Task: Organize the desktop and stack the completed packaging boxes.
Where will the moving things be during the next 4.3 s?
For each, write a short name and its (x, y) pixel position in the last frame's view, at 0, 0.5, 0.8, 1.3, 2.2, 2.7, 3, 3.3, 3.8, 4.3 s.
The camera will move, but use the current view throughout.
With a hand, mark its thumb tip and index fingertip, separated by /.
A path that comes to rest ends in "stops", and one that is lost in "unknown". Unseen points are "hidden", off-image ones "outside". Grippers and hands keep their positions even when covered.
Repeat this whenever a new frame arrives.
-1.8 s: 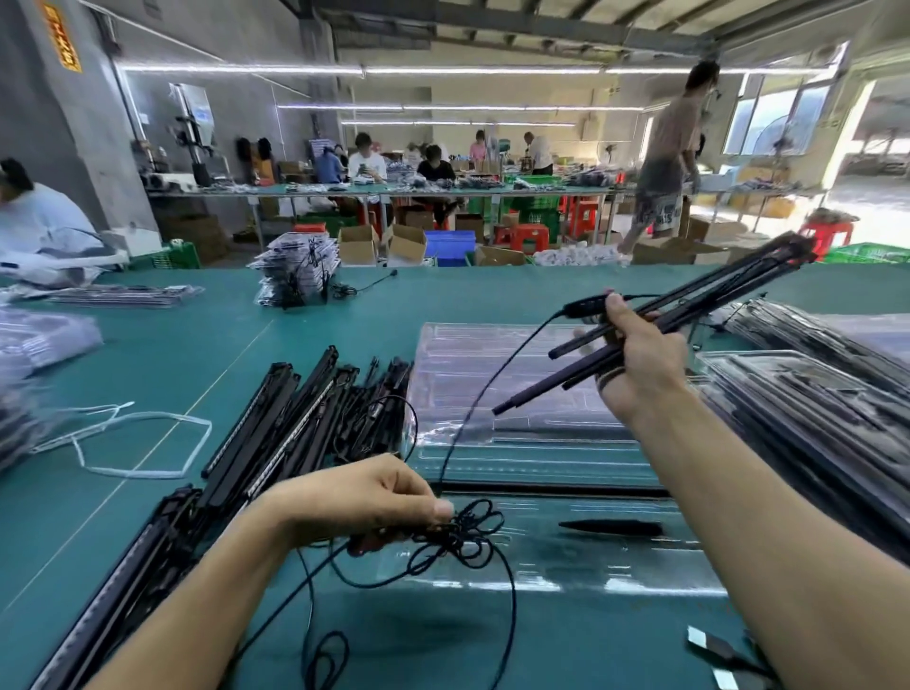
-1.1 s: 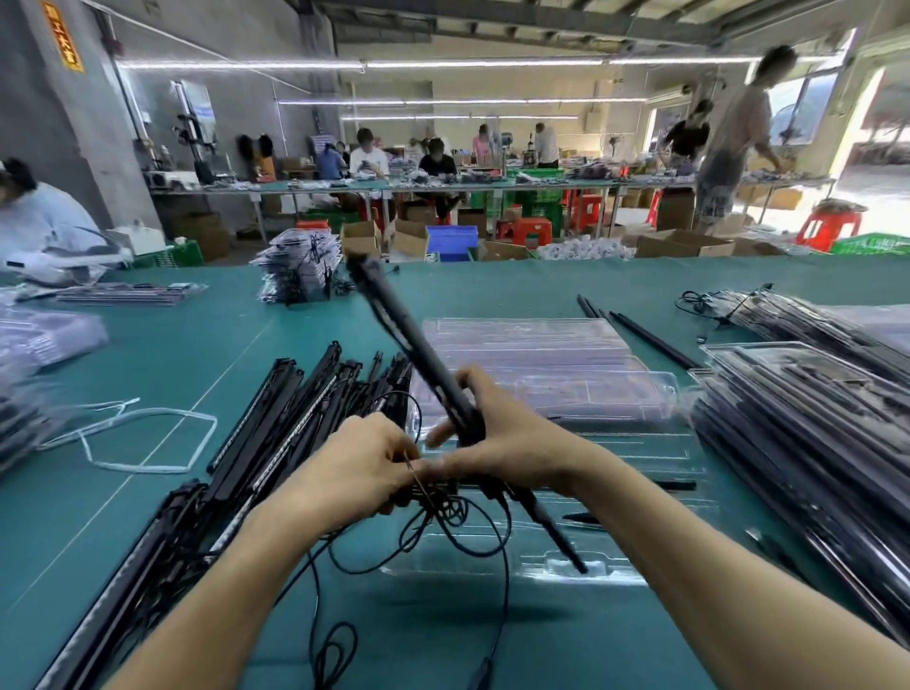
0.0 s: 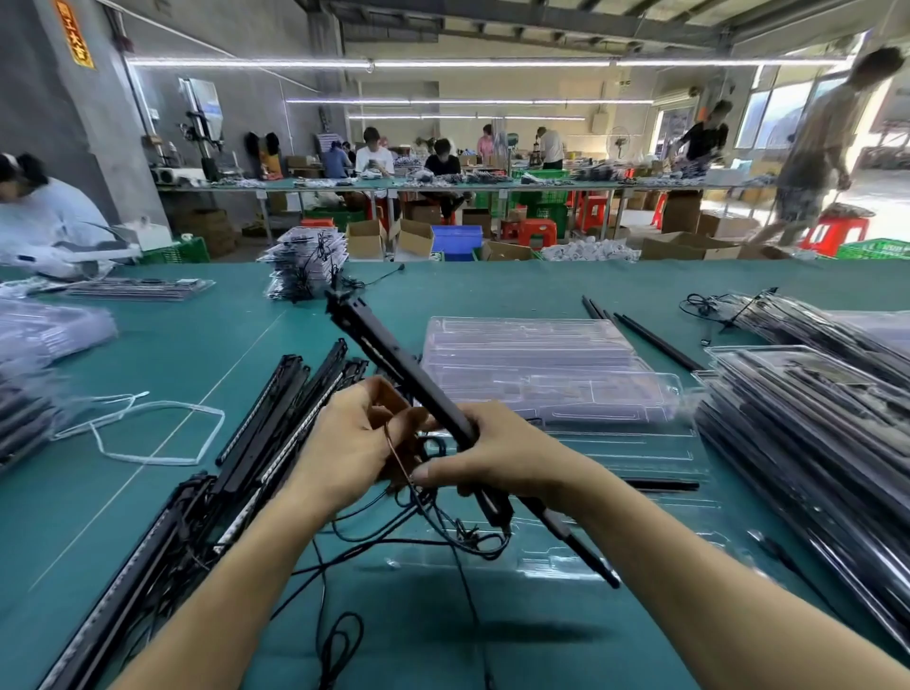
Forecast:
bundle of black LED light bars and rods: (452, 423) (544, 296) (686, 268) (656, 411) (658, 475) (657, 482) (680, 436) (579, 328) (519, 478) (520, 458)
black cable with inline controller: hidden (496, 381) (606, 317) (626, 432) (629, 478) (628, 484) (641, 468) (660, 434) (569, 486) (742, 378)
tangled black USB cable: (434, 512) (467, 547) (464, 551) (373, 487) (339, 490) stops
left hand: (424, 405)/(412, 410) (467, 532)/(442, 487) (471, 578)/(460, 516) (340, 457)/(321, 493) (336, 441)/(339, 395) (376, 431)/(386, 437) (369, 416)/(376, 441) (448, 389)/(456, 416) (458, 425)/(455, 432) (417, 413)/(427, 418)
right hand: (416, 475)/(416, 443) (486, 328)/(487, 336) (594, 286)/(592, 293) (607, 393)/(603, 399) (615, 457)/(605, 443) (620, 463)/(607, 445) (630, 421)/(618, 414) (597, 360)/(602, 361) (532, 430)/(536, 410) (757, 320)/(763, 334)

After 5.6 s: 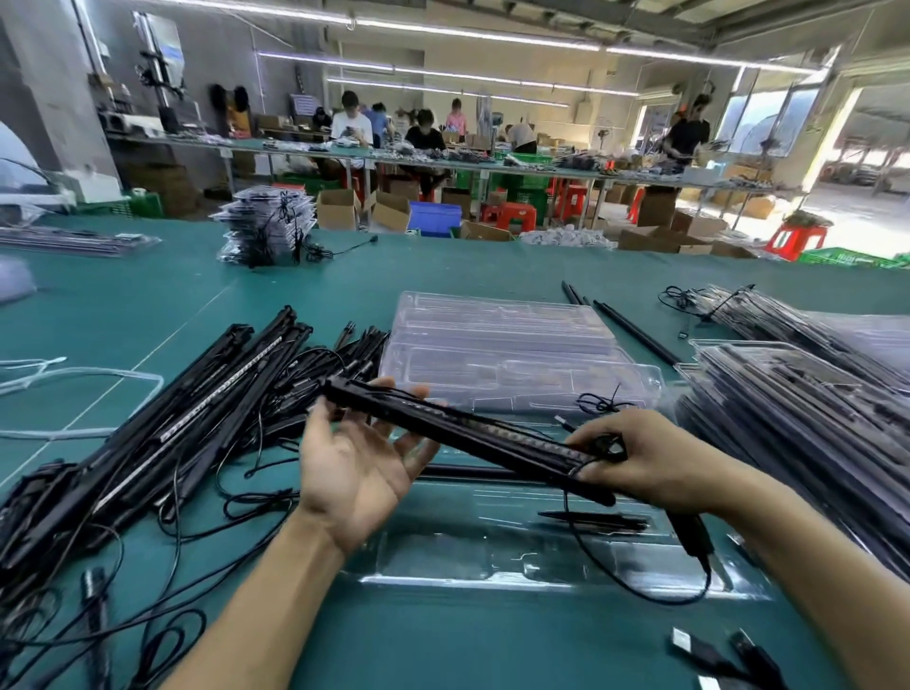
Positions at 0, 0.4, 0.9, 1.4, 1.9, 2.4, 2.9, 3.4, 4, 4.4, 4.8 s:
bundle of black LED light bars and rods: (466, 434) (511, 494) (517, 498) (531, 498) stops
black cable with inline controller: (687, 529) (715, 538) (709, 536) (720, 500) (798, 535) (770, 589) (772, 585) (758, 491) (577, 525) (626, 522) (635, 540)
left hand: (328, 381)/(392, 388) (462, 444)/(440, 455) (490, 507)/(483, 453) (484, 493)/(485, 467) (487, 496)/(482, 478) (482, 504)/(470, 496) (479, 511)/(467, 504) (484, 506)/(480, 470) (487, 506)/(478, 445) (515, 487)/(488, 434) (538, 465)/(507, 393)
right hand: (572, 476)/(562, 464) (598, 511)/(613, 499) (588, 477)/(569, 463) (637, 437)/(639, 428) (689, 478)/(689, 472) (675, 510)/(659, 486) (670, 509)/(668, 492) (702, 406)/(712, 391) (617, 455)/(595, 444) (632, 438)/(598, 399) (640, 438)/(577, 418)

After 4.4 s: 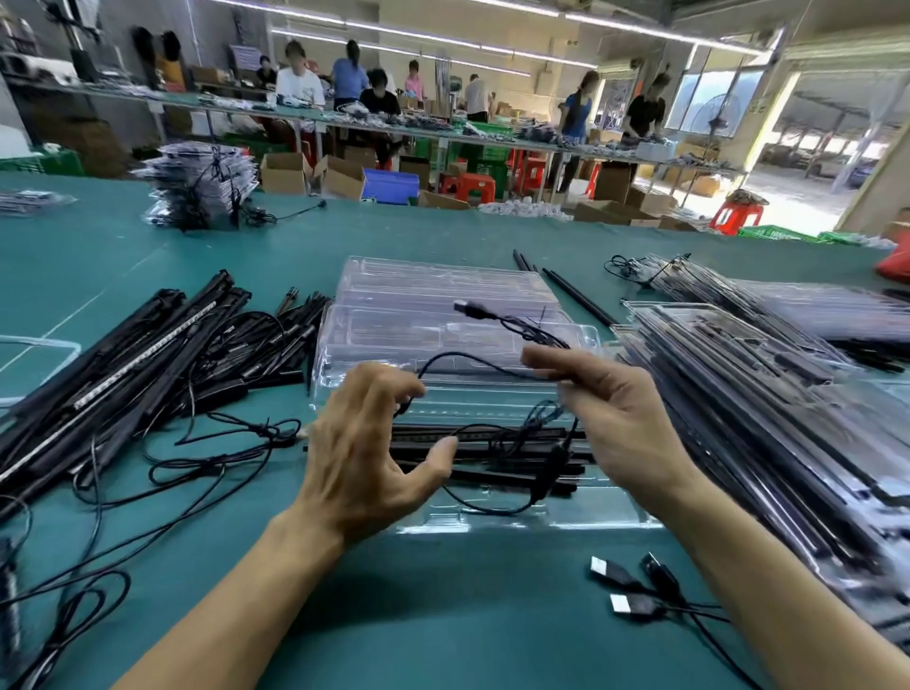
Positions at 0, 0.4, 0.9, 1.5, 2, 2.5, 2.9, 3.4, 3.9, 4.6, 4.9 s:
black cable with inline controller: (547, 462) (554, 477) (653, 370) (477, 365) (475, 485) (458, 474) (473, 471) (490, 446) (466, 421) (444, 422) (468, 489)
left hand: (446, 435)/(419, 386) (462, 411)/(437, 346) (476, 457)/(459, 456) (442, 398)/(476, 421) (385, 364)/(422, 380) (349, 356)/(372, 384) (389, 381)/(404, 402) (455, 457)/(446, 446) (428, 421)/(442, 424) (394, 373)/(398, 363) (460, 473)/(448, 474)
right hand: (557, 386)/(525, 349) (561, 383)/(504, 368) (730, 277)/(766, 229) (451, 440)/(404, 367) (572, 438)/(561, 423) (566, 473)/(567, 466) (694, 340)/(692, 350) (326, 270)/(263, 206) (469, 416)/(483, 433) (466, 435)/(459, 432) (504, 507)/(478, 508)

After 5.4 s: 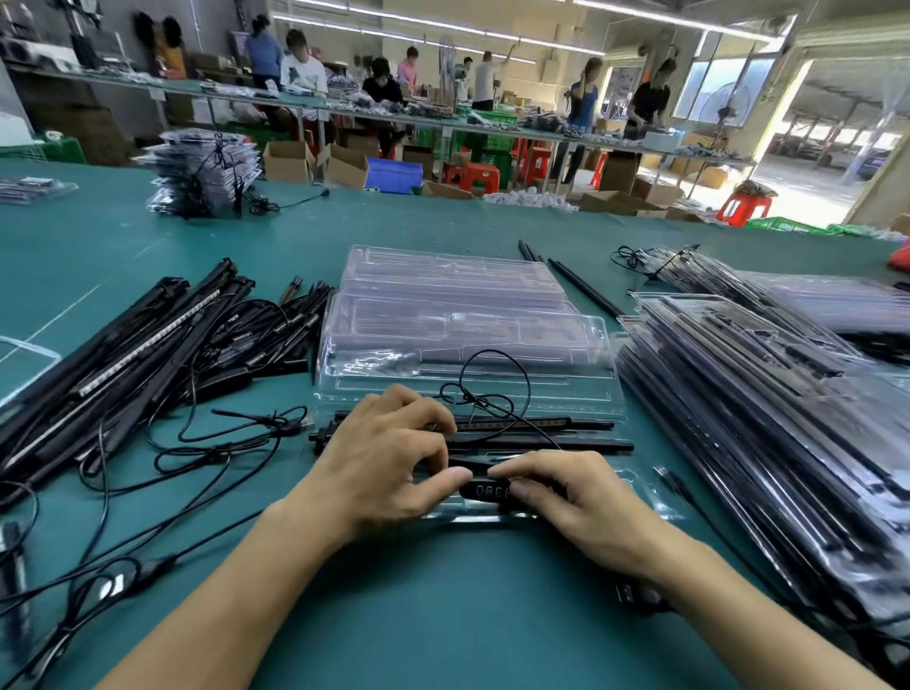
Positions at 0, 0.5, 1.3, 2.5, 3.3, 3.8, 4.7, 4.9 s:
black cable with inline controller: (489, 492) (489, 501) (493, 496) (495, 502) (592, 481) (573, 480) stops
left hand: (471, 473)/(434, 478) (462, 483)/(426, 476) (482, 481)/(460, 471) (429, 489)/(433, 488) (596, 498)/(588, 432) (568, 467)/(566, 448) (583, 491)/(568, 482) (586, 500)/(565, 497)
right hand: (512, 485)/(487, 471) (501, 488)/(504, 492) (493, 492)/(516, 488) (558, 376)/(548, 359) (614, 484)/(615, 441) (612, 455)/(601, 446) (593, 494)/(583, 472) (616, 473)/(586, 457)

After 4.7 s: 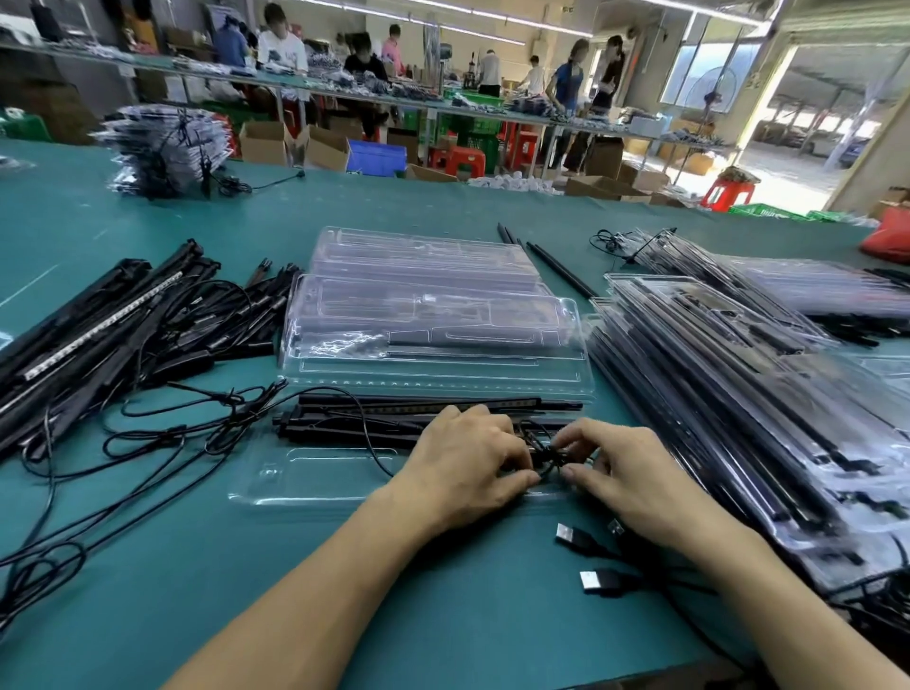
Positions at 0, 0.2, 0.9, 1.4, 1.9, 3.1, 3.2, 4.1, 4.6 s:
bundle of black LED light bars and rods: (405, 423) (405, 423) (405, 423) (405, 423) (405, 423) (405, 423) (405, 423) (444, 427) (448, 427)
black cable with inline controller: (540, 455) (540, 456) (542, 465) (549, 474) (543, 481) (459, 484) stops
tangled black USB cable: (192, 427) (192, 427) (192, 427) (192, 427) (192, 427) (45, 463) (15, 471) (104, 449) (104, 449)
left hand: (546, 468)/(534, 461) (549, 477)/(530, 475) (552, 475)/(538, 448) (543, 459)/(560, 450) (538, 453)/(545, 459) (266, 412)/(247, 421) (246, 406)/(215, 437) (414, 404)/(415, 380) (411, 416)/(422, 391)
right hand: (557, 472)/(548, 450) (580, 451)/(550, 435) (560, 474)/(579, 465) (575, 471)/(574, 462) (564, 484)/(555, 490) (526, 474)/(537, 488) (525, 475)/(539, 489) (518, 478)/(540, 484) (518, 476)/(543, 476)

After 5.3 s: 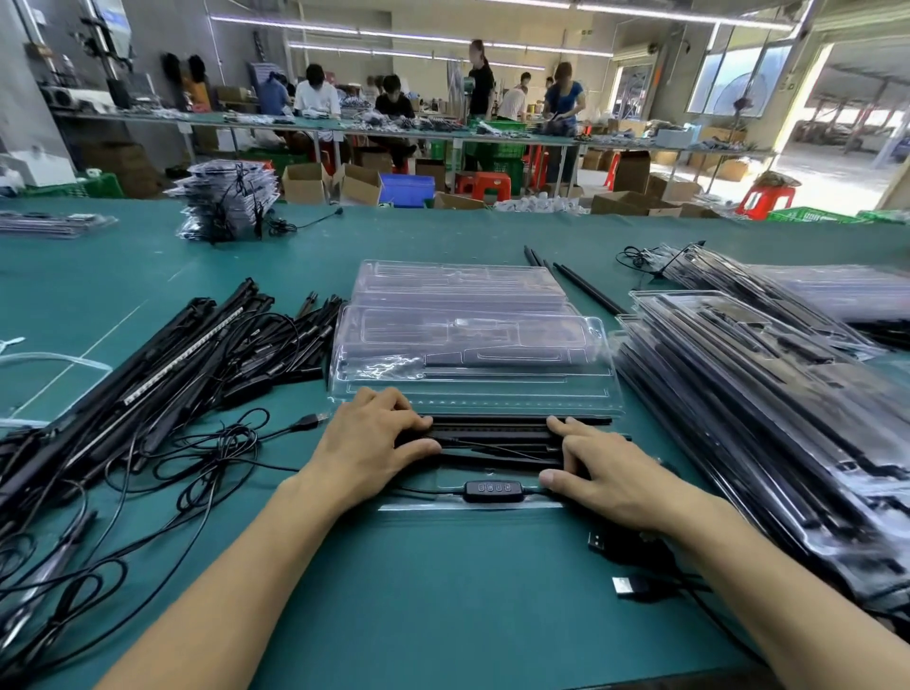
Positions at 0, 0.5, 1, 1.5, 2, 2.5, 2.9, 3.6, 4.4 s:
clear plastic clamshell package: (476, 420) (480, 416) (477, 423) (501, 452) (500, 456) (489, 456) (486, 455) (467, 457) (443, 427)
left hand: (439, 437)/(433, 411) (352, 355)/(330, 350) (275, 323)/(333, 382) (406, 479)/(398, 423) (442, 452)/(400, 437) (451, 468)/(466, 430) (479, 482)/(464, 434) (453, 489)/(448, 420) (386, 460)/(368, 388)
right hand: (538, 475)/(575, 482) (537, 479)/(576, 482) (536, 480)/(574, 483) (556, 505)/(563, 470) (593, 509)/(586, 462) (631, 527)/(628, 508) (492, 460)/(481, 463) (490, 474)/(502, 439) (598, 430)/(599, 423)

